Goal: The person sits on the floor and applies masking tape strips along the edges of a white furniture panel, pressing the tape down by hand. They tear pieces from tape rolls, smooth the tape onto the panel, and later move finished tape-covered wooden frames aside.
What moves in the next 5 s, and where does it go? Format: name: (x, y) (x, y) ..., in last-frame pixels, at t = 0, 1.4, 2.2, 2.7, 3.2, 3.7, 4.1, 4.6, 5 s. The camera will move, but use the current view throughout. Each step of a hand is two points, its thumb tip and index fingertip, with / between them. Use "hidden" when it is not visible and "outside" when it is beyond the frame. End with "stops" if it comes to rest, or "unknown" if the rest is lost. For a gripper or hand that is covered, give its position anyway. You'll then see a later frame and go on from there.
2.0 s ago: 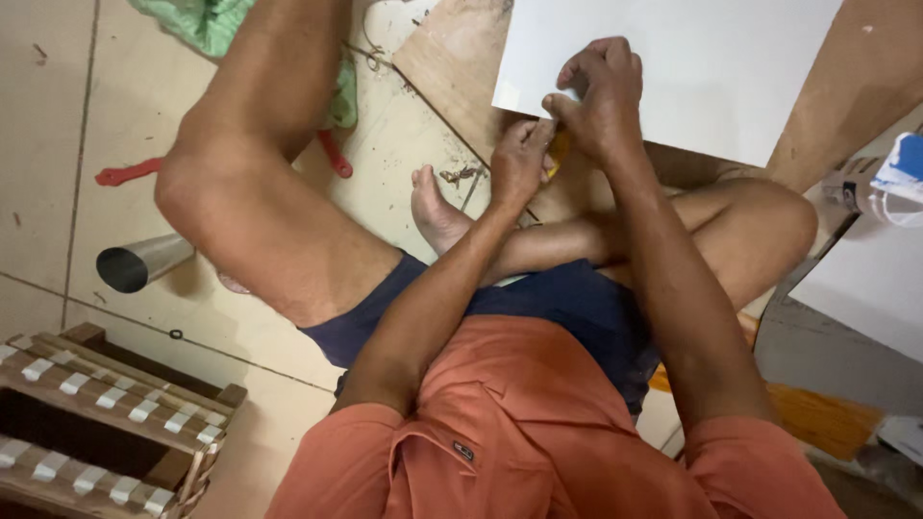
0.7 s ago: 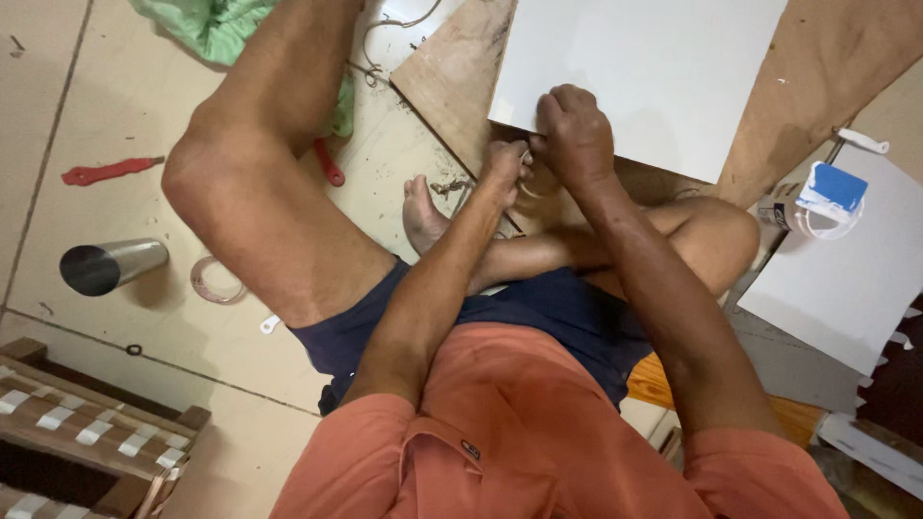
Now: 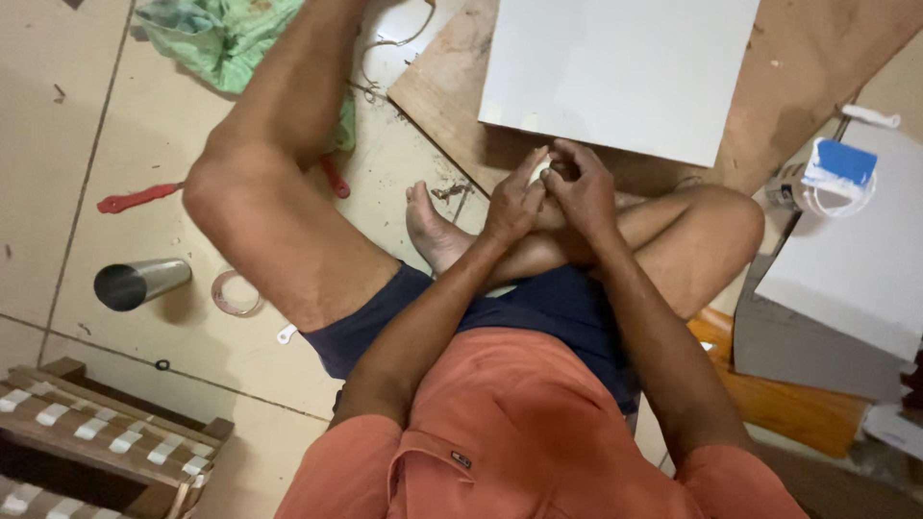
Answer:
masking tape roll with yellow core: (541, 176) (566, 177) (543, 175) (536, 183) (470, 199) (500, 174) (503, 161) (514, 158) (517, 167)
left hand: (541, 179)/(539, 144) (569, 151)/(569, 168) (550, 142)/(554, 160) (534, 146)/(542, 159) (458, 164)/(468, 163) (496, 178)/(504, 150) (508, 160)/(496, 136) (523, 138)/(516, 148) (522, 144)/(520, 155)
right hand: (548, 170)/(562, 140) (565, 134)/(575, 120) (548, 141)/(554, 116) (549, 128)/(549, 119) (457, 103)/(450, 70) (500, 169)/(516, 128) (515, 144)/(520, 126) (525, 123)/(533, 99) (524, 130)/(535, 119)

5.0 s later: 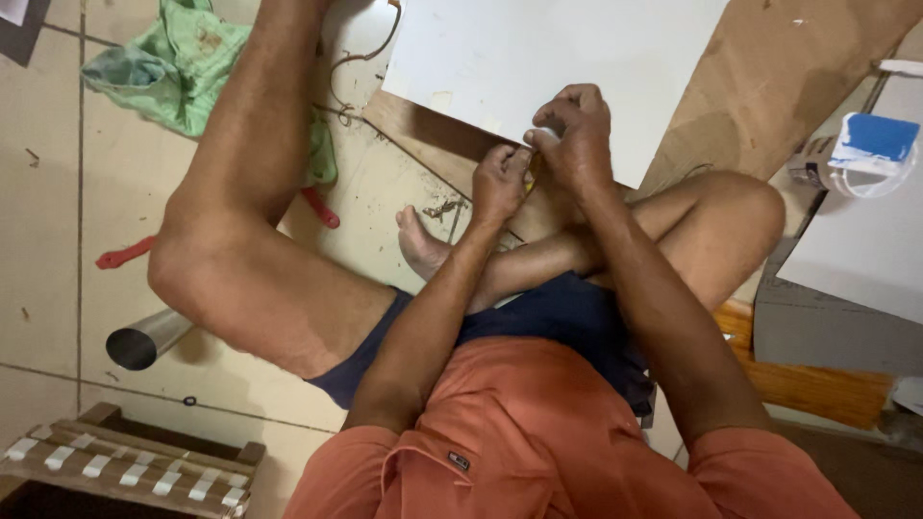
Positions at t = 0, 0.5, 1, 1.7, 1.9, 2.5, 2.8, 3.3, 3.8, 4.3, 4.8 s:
masking tape roll with yellow core: (525, 173) (524, 174) (531, 180) (549, 184) (545, 183) (545, 186) (553, 198) (556, 191) (555, 194) (549, 200) (570, 205)
left hand: (528, 149)/(526, 159) (527, 139)/(526, 151) (528, 135)/(530, 145) (548, 195)/(553, 162) (544, 198)/(550, 164) (555, 171)/(544, 162) (563, 160)/(554, 176) (563, 165)/(562, 173) (564, 153)/(563, 166) (552, 148)/(559, 162) (569, 206)/(575, 179)
right hand: (530, 137)/(541, 125) (527, 150)/(534, 116) (535, 140)/(537, 118) (562, 182)/(577, 153) (560, 183)/(576, 150) (563, 166)/(569, 152) (568, 150)/(573, 135) (567, 150)/(577, 143) (571, 166)/(577, 132) (564, 158)/(567, 141) (580, 202)/(608, 165)

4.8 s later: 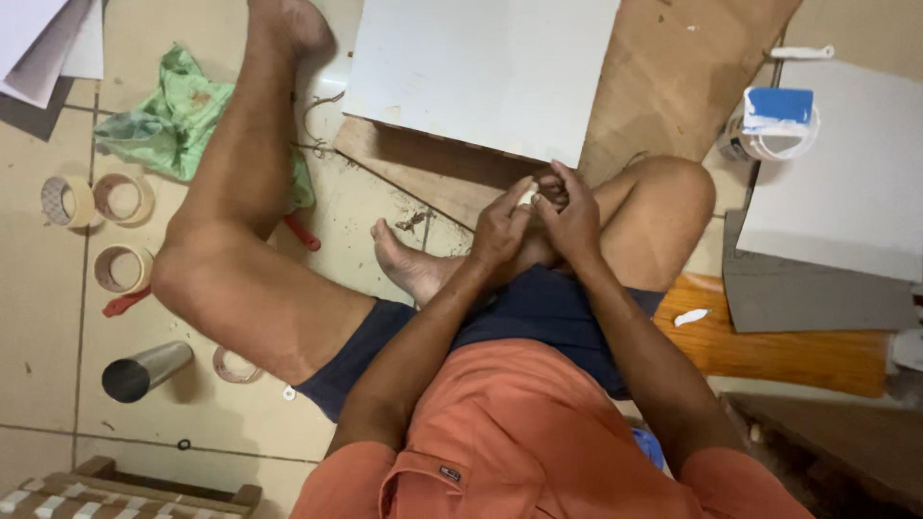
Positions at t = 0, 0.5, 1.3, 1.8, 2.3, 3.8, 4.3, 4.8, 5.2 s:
masking tape roll with yellow core: (528, 200) (537, 200) (550, 205) (550, 198) (552, 197) (344, 125) (360, 97) (374, 93) (398, 110)
left hand: (527, 202)/(528, 177) (544, 192)/(534, 179) (549, 183)/(543, 187) (555, 169)/(550, 182) (554, 164)/(545, 165) (333, 84)/(311, 86) (361, 73)/(356, 66) (362, 67)/(373, 54) (384, 81)/(397, 74)
right hand: (536, 196)/(554, 159) (550, 180)/(556, 171) (551, 162)/(594, 108) (557, 155)/(615, 98) (556, 173)/(559, 147) (575, 149)/(568, 119) (583, 143)/(620, 97) (534, 107)/(541, 128) (549, 101)/(559, 110)

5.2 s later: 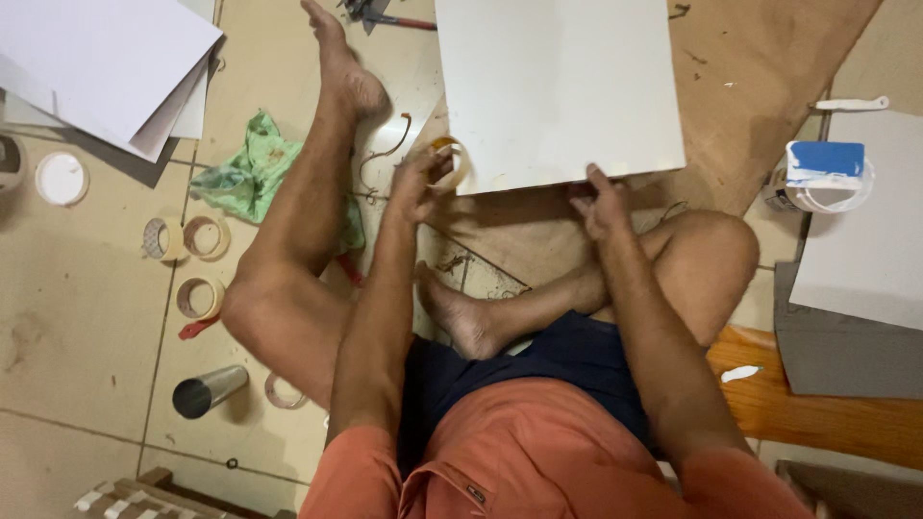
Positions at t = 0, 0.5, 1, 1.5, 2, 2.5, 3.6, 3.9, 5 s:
masking tape roll with yellow core: (446, 166) (541, 247) (535, 278) (551, 286) (561, 270) (564, 270) (561, 271) (558, 278) hidden
left hand: (435, 141)/(446, 135) (527, 221)/(531, 214) (537, 272)/(535, 246) (543, 292)/(551, 255) (573, 265)/(561, 250) (570, 256)/(567, 255) (575, 243)/(580, 250) (581, 240)/(584, 250) (572, 285)/(582, 269)
right hand: (589, 157)/(599, 164) (668, 134)/(650, 149) (578, 248)/(578, 232) (555, 279)/(558, 275) (581, 261)/(589, 260) (581, 247)/(610, 221) (579, 248)/(592, 214) (587, 237)/(594, 215) (558, 245)/(567, 220)

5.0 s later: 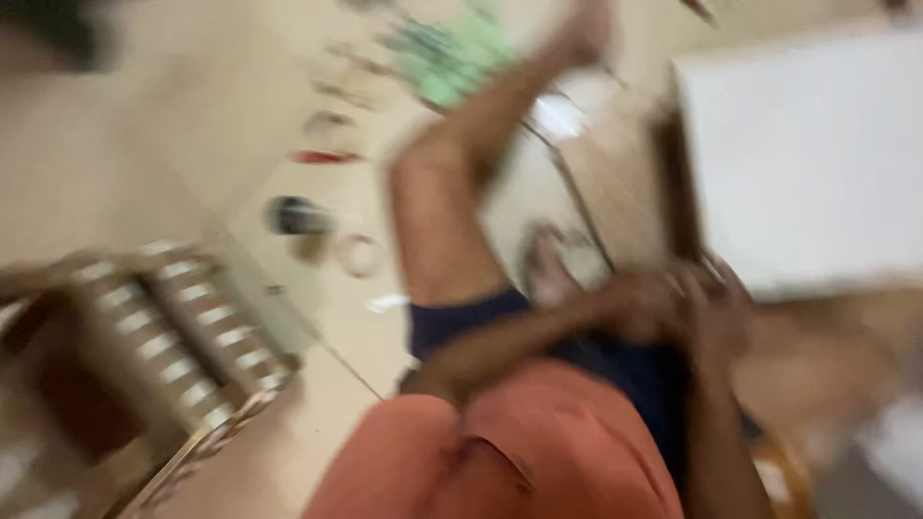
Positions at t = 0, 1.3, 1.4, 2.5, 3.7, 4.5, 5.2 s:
masking tape roll with yellow core: hidden (670, 288) (669, 289) (667, 299) (678, 236) (662, 257) (670, 255)
left hand: (671, 327)/(690, 319) (694, 276)/(684, 277) (691, 278)/(683, 279) (695, 261)/(694, 270) (694, 237)/(685, 214) (686, 242)/(679, 245) (709, 226)/(703, 234)
right hand: (683, 283)/(704, 265) (714, 270)/(759, 255) (712, 272)/(758, 257) (707, 261)/(740, 239) (713, 227)/(726, 218) (699, 234)/(756, 215) (697, 234)/(746, 202)

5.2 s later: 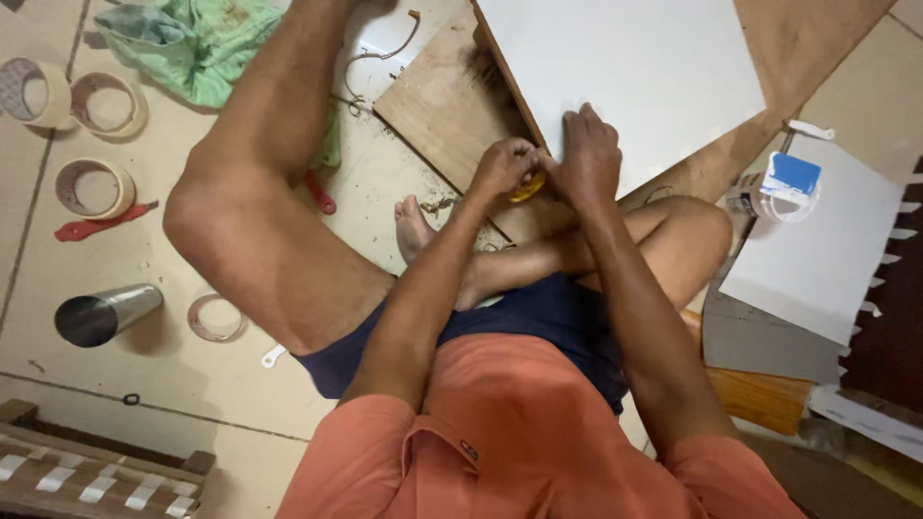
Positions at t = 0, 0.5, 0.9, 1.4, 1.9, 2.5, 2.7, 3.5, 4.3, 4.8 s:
masking tape roll with yellow core: (525, 183) (529, 191) (517, 191) (487, 202) (489, 108) (489, 160) (479, 171) (514, 202) (519, 197) (522, 194)
left hand: (548, 144)/(545, 152) (544, 147)/(551, 156) (518, 150)/(527, 162) (481, 164)/(486, 172) (521, 87)/(486, 81) (515, 134)/(471, 129) (503, 157)/(469, 143) (517, 213)/(504, 172) (521, 179)/(518, 177) (528, 169)/(524, 177)
right hand: (540, 156)/(570, 112) (543, 152)/(568, 114) (552, 136)/(567, 105) (545, 160)/(563, 105) (601, 177)/(659, 153) (621, 173)/(675, 133) (625, 169)/(676, 133) (530, 199)/(537, 185) (532, 161)/(553, 144) (537, 158)/(556, 138)

